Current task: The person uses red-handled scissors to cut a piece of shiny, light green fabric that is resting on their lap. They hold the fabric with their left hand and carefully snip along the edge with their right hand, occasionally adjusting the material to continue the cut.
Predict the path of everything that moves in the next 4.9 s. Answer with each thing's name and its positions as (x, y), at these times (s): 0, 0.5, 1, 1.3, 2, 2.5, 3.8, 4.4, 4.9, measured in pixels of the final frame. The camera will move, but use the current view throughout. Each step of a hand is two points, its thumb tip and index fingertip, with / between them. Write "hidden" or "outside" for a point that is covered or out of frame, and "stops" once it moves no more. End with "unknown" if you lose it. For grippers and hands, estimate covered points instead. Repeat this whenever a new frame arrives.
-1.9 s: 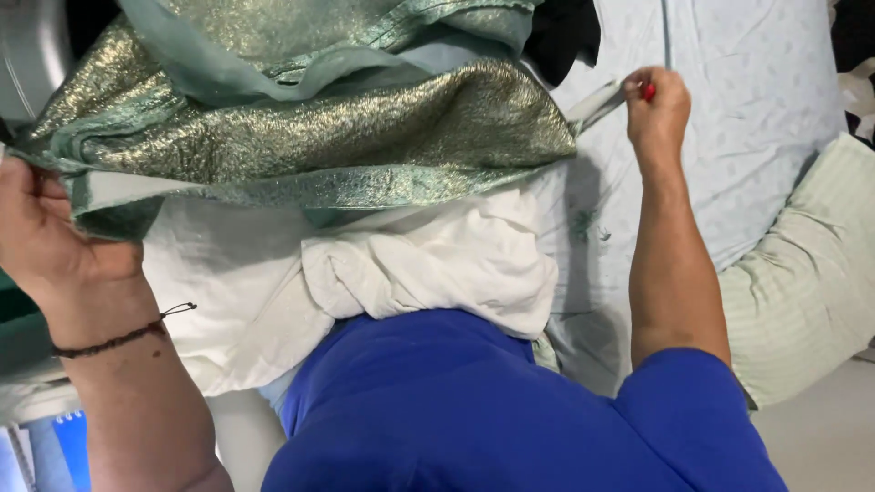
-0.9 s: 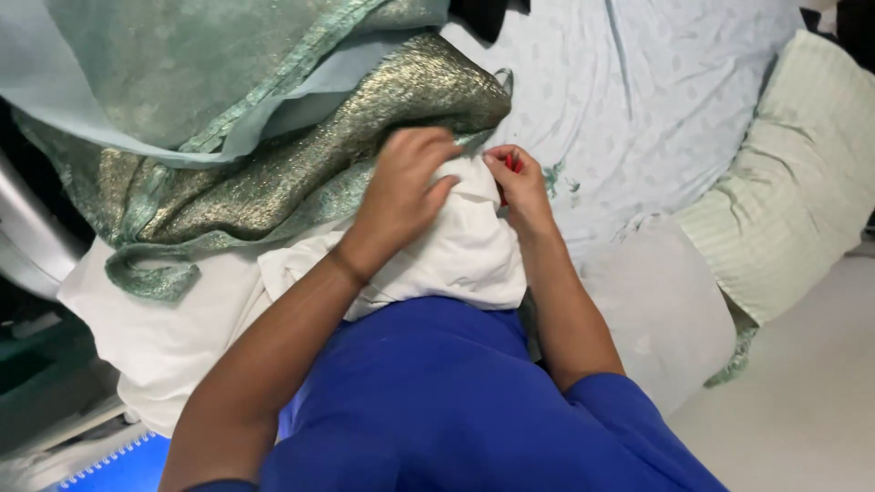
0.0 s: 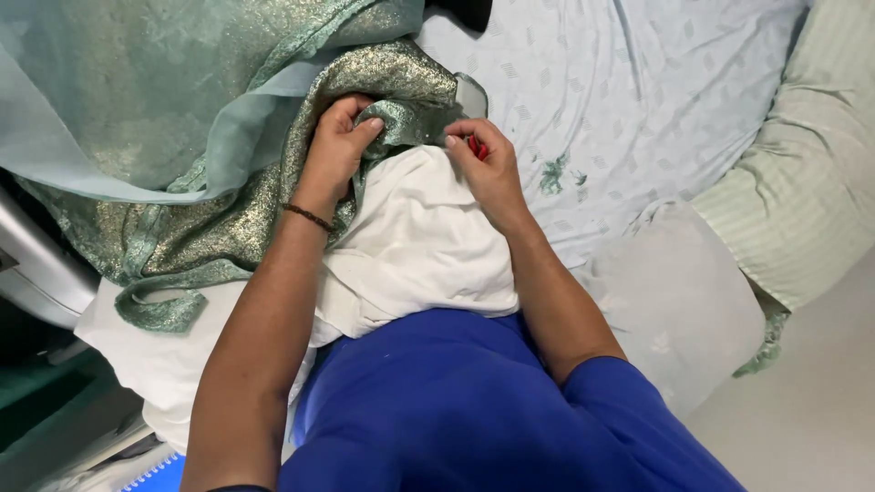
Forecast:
shiny light green fabric: (246, 137) (226, 142) (226, 150) (221, 152) (221, 147) (225, 149) (226, 146) (259, 162) (284, 152)
red-handled scissors: (474, 146) (439, 126) (411, 113) (408, 116) (393, 120) (390, 114) (471, 137) (528, 113) (549, 74)
left hand: (381, 120)/(381, 103) (370, 112)/(363, 101) (369, 115)/(362, 105) (368, 117)/(364, 104) (370, 118)/(364, 101) (365, 118)/(362, 100) (384, 189)/(390, 156) (393, 298)/(403, 281) (235, 280)/(249, 280)
right hand: (449, 139)/(448, 129) (408, 131)/(403, 126) (392, 130)/(387, 130) (392, 132)/(388, 133) (399, 124)/(413, 124) (392, 123)/(405, 119) (459, 129)/(454, 114) (508, 108)/(511, 89) (527, 75)/(533, 59)

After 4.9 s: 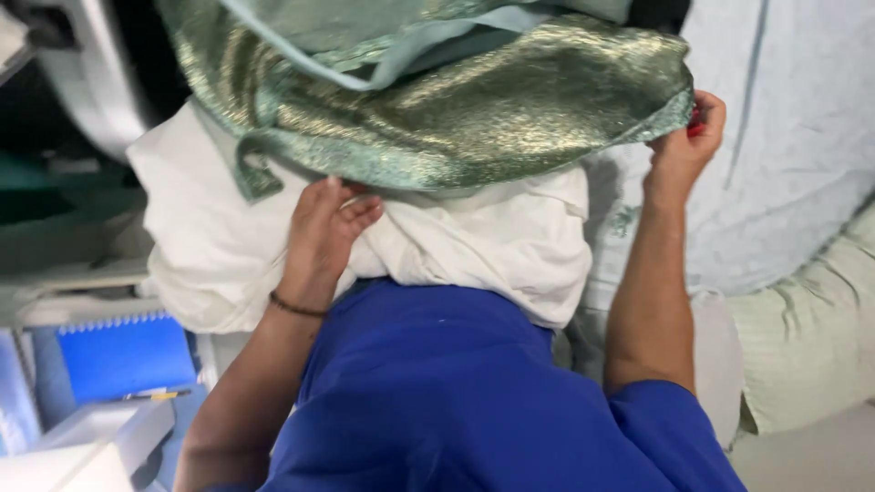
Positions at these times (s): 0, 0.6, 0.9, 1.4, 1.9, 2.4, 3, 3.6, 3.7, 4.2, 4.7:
shiny light green fabric: (431, 82) (423, 71) (414, 46) (411, 44) (410, 42) (393, 33) (418, 28) (411, 32) (411, 32) (422, 33) (429, 36)
red-handled scissors: (694, 124) (489, 202) (463, 156) (519, 158) (503, 154) (514, 120) (524, 101) (550, 84) (557, 78) (565, 61) (567, 55)
left hand: (333, 181)/(339, 188) (365, 179)/(355, 161) (379, 162)/(368, 137) (403, 150)/(404, 134) (425, 149)/(427, 136) (371, 107)/(388, 64) (332, 61)/(330, 73) (335, 63)/(327, 73) (340, 60)/(335, 74) (366, 125)/(380, 99) (366, 116)/(362, 122)
right hand: (673, 116)/(688, 105) (461, 199)/(451, 163) (430, 163)/(424, 141) (476, 151)/(473, 129) (466, 126)/(457, 123) (466, 120)/(456, 112) (479, 114)/(488, 110) (503, 105)/(506, 101) (510, 102)/(513, 97) (523, 75)/(529, 82) (524, 63)/(530, 68)

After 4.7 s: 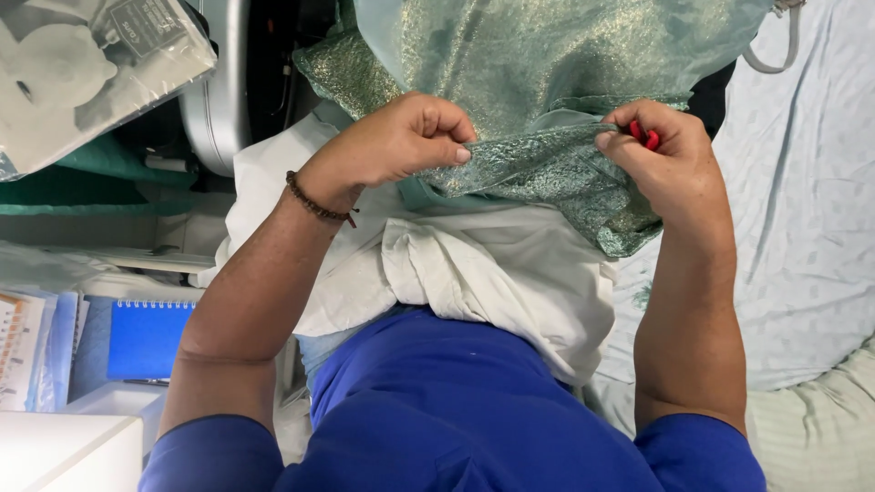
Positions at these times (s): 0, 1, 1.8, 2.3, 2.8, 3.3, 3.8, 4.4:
shiny light green fabric: (533, 102) (513, 100) stops
red-handled scissors: (643, 135) (529, 202) (520, 201) stops
left hand: (469, 155)/(464, 159) (469, 156)/(475, 152) (471, 181)/(474, 141) (470, 184)/(474, 149) stops
right hand: (604, 136)/(608, 140) (488, 194)/(487, 186) stops

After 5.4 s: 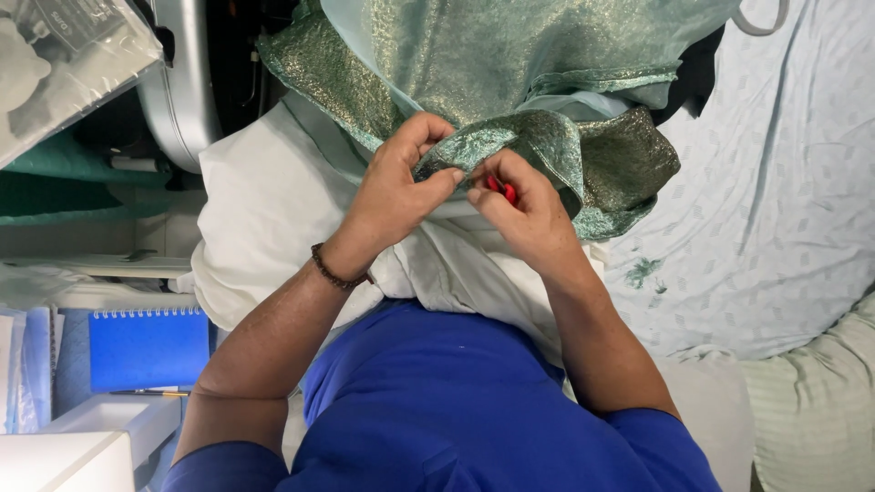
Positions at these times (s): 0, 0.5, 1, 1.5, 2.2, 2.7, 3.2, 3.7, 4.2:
left hand: (458, 174)/(458, 139) (459, 175)/(458, 138) (458, 174)/(460, 139) (460, 175)/(459, 141) (452, 153)/(441, 137) (445, 146)/(434, 127) (427, 137)/(425, 125) (433, 190)/(448, 140) (434, 181)/(416, 127)
right hand: (475, 191)/(474, 179) (480, 198)/(481, 196) (477, 196)/(473, 187) (475, 196)/(472, 196) (472, 192)/(475, 180) (467, 182)/(467, 175) (458, 177)/(457, 166) (461, 172)/(466, 149) (455, 183)/(460, 149)

